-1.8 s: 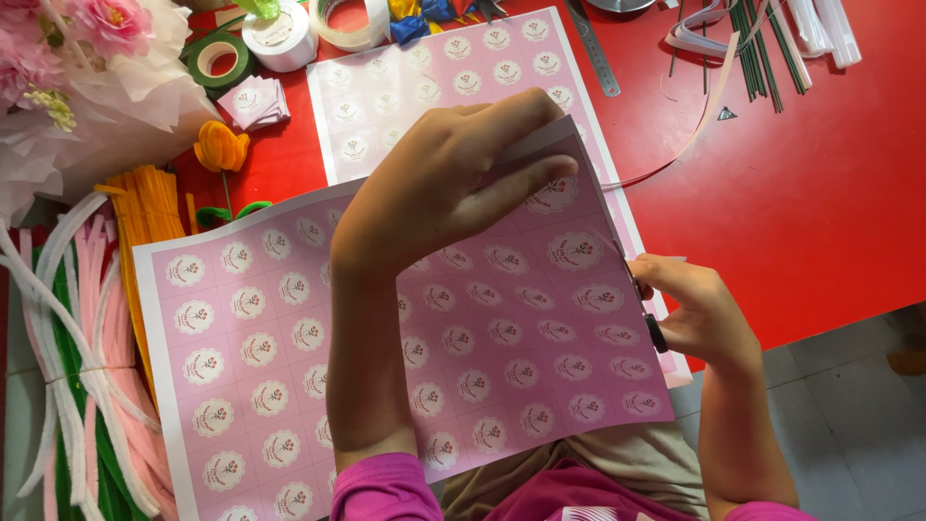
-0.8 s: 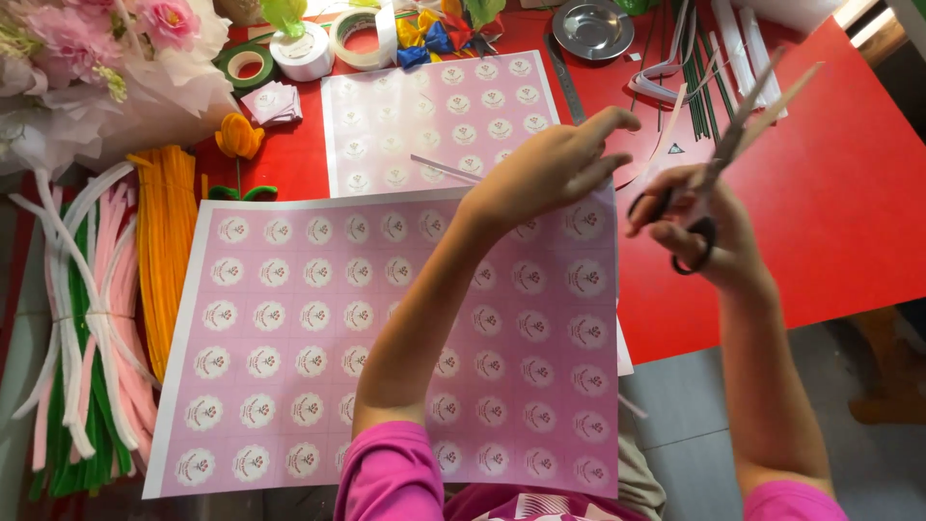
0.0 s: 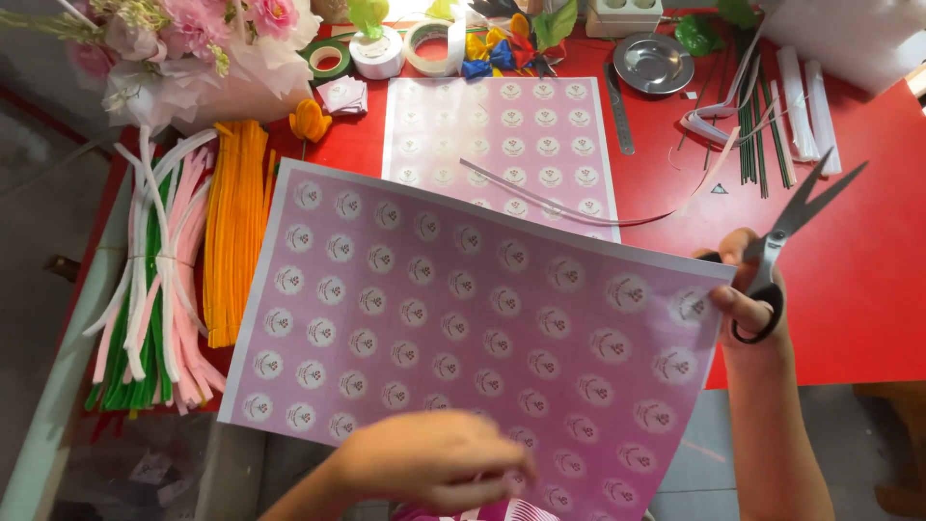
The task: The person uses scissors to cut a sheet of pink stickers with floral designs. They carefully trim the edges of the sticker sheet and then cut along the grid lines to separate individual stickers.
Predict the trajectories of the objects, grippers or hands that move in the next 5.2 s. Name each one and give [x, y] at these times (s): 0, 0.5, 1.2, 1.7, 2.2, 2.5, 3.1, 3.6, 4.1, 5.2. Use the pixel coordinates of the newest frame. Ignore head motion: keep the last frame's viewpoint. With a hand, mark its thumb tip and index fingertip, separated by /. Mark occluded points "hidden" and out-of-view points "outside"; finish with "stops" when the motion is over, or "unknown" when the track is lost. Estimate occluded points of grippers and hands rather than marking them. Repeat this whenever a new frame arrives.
pink floral sticker sheet: [470, 333] [511, 368] [651, 228] [605, 220] [594, 207] [576, 205] [554, 197] [545, 201] stops
black-handled scissors: [773, 246] [800, 263] outside [703, 444] [639, 373] [634, 377] [592, 450] [543, 426] [539, 416] [540, 412]
thin white paper strip: hidden hidden hidden [449, 303] [449, 303] [449, 303] [449, 303] [449, 303] [449, 303] [426, 281]
left hand: [507, 485]/[525, 477] [430, 499]/[430, 466] [454, 204]/[439, 196] [553, 91]/[562, 74] [529, 162]/[550, 156] [510, 414]/[522, 415] [498, 367]/[481, 389] [499, 366]/[487, 386] [501, 363]/[499, 319] [495, 360]/[496, 318]
right hand: [717, 289]/[729, 269] [758, 304]/[760, 284] [876, 462]/[910, 436] [646, 445]/[662, 408] [580, 391]/[587, 369] [569, 401]/[580, 380] [594, 502]/[567, 450] [558, 461]/[524, 440] [557, 447]/[523, 432] [559, 446]/[526, 428]

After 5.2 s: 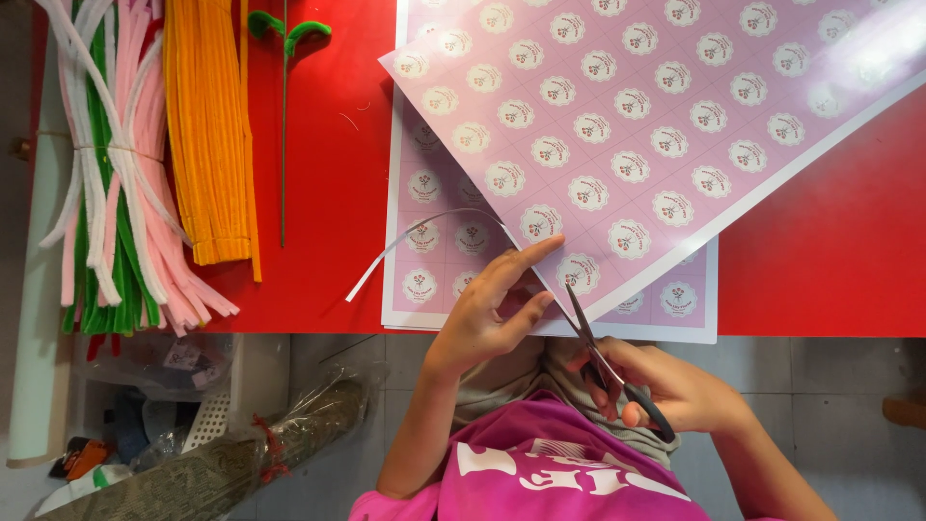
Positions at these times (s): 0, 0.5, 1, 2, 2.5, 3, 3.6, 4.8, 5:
left hand: [547, 297]/[554, 242] [557, 304]/[558, 244] [559, 309]/[560, 248] [576, 334]/[564, 247] [584, 334]/[567, 245] [589, 338]/[570, 244] [593, 333]/[574, 239] stops
right hand: [628, 413]/[575, 373] [629, 415]/[582, 375] [638, 418]/[586, 380] [638, 420]/[583, 369] [643, 414]/[586, 369] [641, 416]/[587, 368] [636, 418]/[594, 366] [630, 414]/[597, 361] [629, 412]/[597, 357]

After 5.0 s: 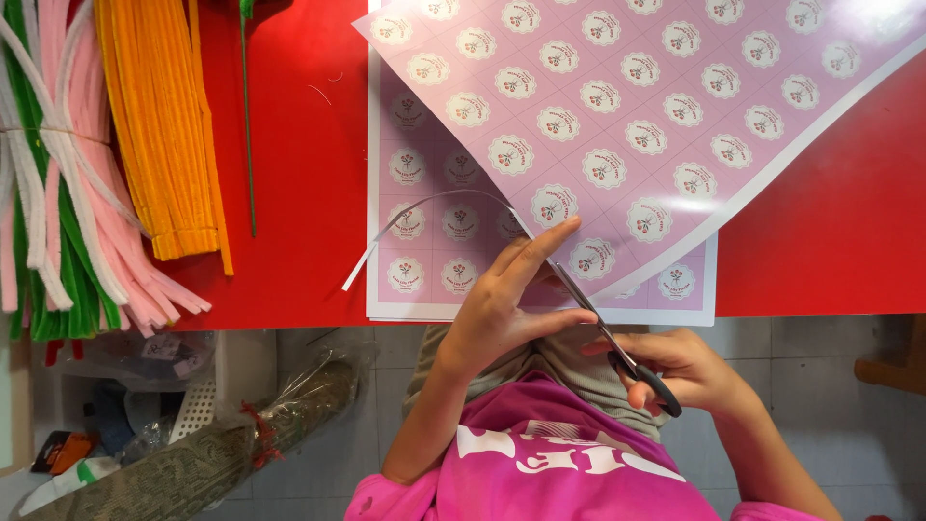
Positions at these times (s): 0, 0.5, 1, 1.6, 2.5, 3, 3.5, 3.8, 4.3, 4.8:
thin white paper strip: [492, 195] [491, 195] [492, 195] [491, 196] [505, 216] stops
left hand: [595, 317]/[575, 218] [594, 319]/[575, 220] [592, 318]/[574, 223] [593, 319]/[570, 218] [548, 273]/[557, 235] [557, 278]/[563, 239] stops
right hand: [626, 398]/[593, 342] [627, 403]/[594, 345] [627, 403]/[596, 350] [630, 404]/[597, 353] [648, 418]/[590, 378] [646, 407]/[587, 368] [647, 412]/[594, 367] [648, 411]/[595, 366] [653, 406]/[599, 363] [648, 410]/[590, 362]

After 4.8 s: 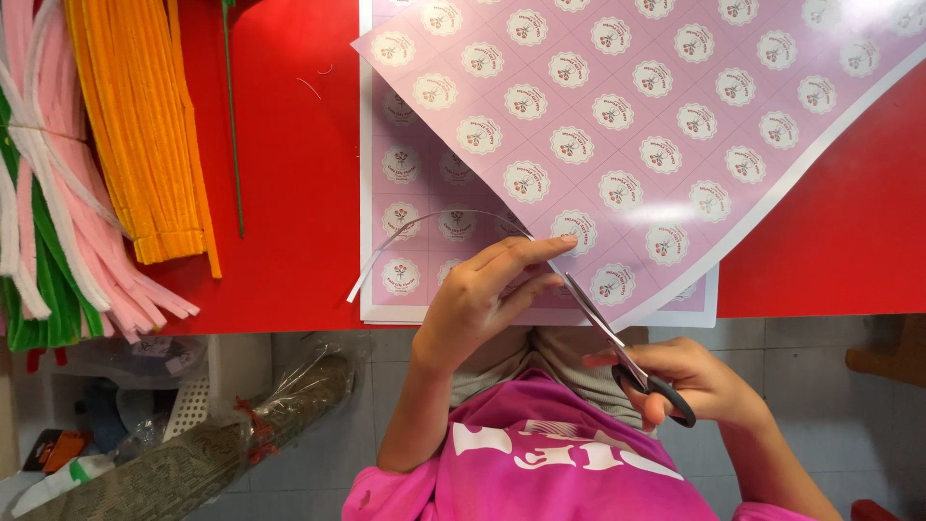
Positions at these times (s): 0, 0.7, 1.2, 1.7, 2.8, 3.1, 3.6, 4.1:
left hand: [558, 281]/[567, 244] [559, 281]/[568, 244] [559, 280]/[568, 244] [567, 279]/[574, 247] [578, 290]/[588, 259] stops
right hand: [651, 416]/[591, 364] [648, 419]/[596, 366] [648, 414]/[597, 354] [656, 413]/[596, 353] [646, 417]/[607, 380] [647, 411]/[603, 374] [640, 407]/[609, 379] [636, 403]/[607, 374]

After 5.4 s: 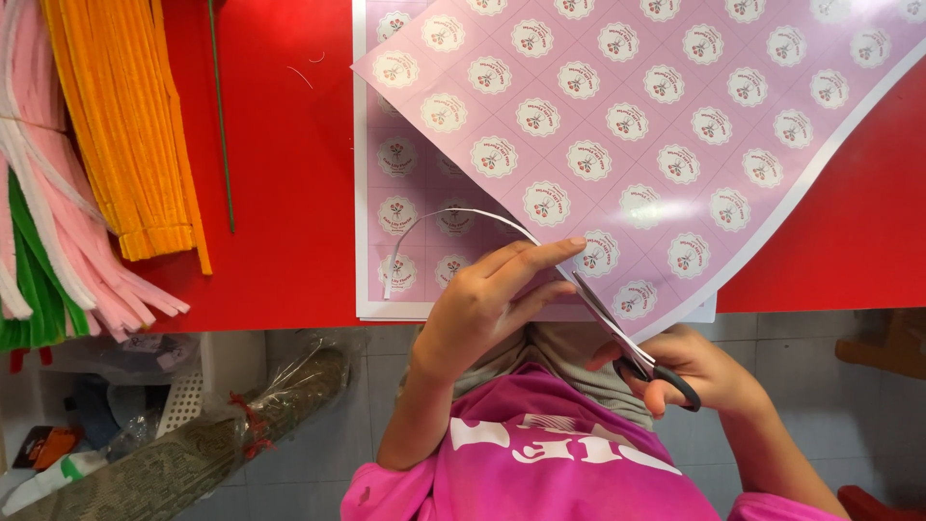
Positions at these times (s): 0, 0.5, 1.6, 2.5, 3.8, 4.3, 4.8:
black-handled scissors: [631, 349] [631, 349] [630, 347] [626, 347] [626, 339] [631, 352] [649, 412]
left hand: [579, 284]/[588, 245] [578, 286]/[587, 246] [578, 287]/[589, 247] [584, 297]/[583, 226] [586, 296]/[587, 226] [581, 309]/[570, 232] [552, 281]/[551, 226]
right hand: [653, 412]/[612, 381] [640, 405]/[629, 390] [634, 403]/[633, 386] [640, 408]/[634, 391] [620, 393]/[643, 382] [647, 422]/[601, 358] [656, 485]/[620, 399]

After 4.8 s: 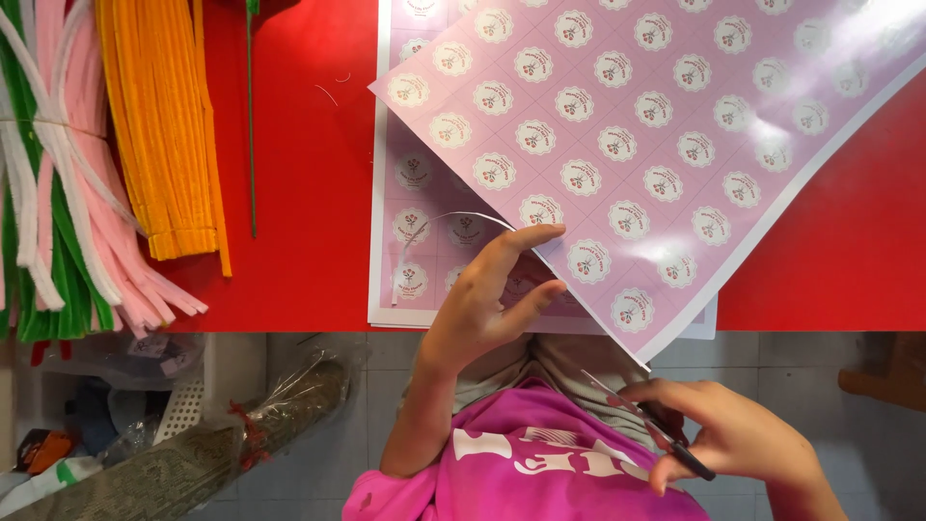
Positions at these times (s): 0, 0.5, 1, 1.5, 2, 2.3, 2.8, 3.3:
pink floral sticker sheet: [658, 94] [664, 104] [668, 105] [664, 76] [681, 68] stops
black-handled scissors: [648, 420] [678, 399] [738, 380] [593, 195] [585, 195] [588, 196] [592, 195] [916, 177]
thin white paper strip: [514, 230] [519, 237] [534, 245] [509, 242] [475, 263] outside outside [748, 97]
left hand: [557, 284]/[557, 233] [567, 293]/[567, 251] [568, 296]/[581, 276] [526, 274]/[538, 270] [481, 279]/[491, 272] [300, 100]/[316, 102] [180, 77]/[193, 67] [586, 244]/[708, 236]
right hand: [655, 492]/[620, 408] [707, 468]/[647, 411] [716, 436]/[697, 380] [649, 209]/[612, 174] [610, 205]/[598, 171] [608, 204]/[602, 174] [616, 204]/[605, 173] [774, 244]/[793, 184]

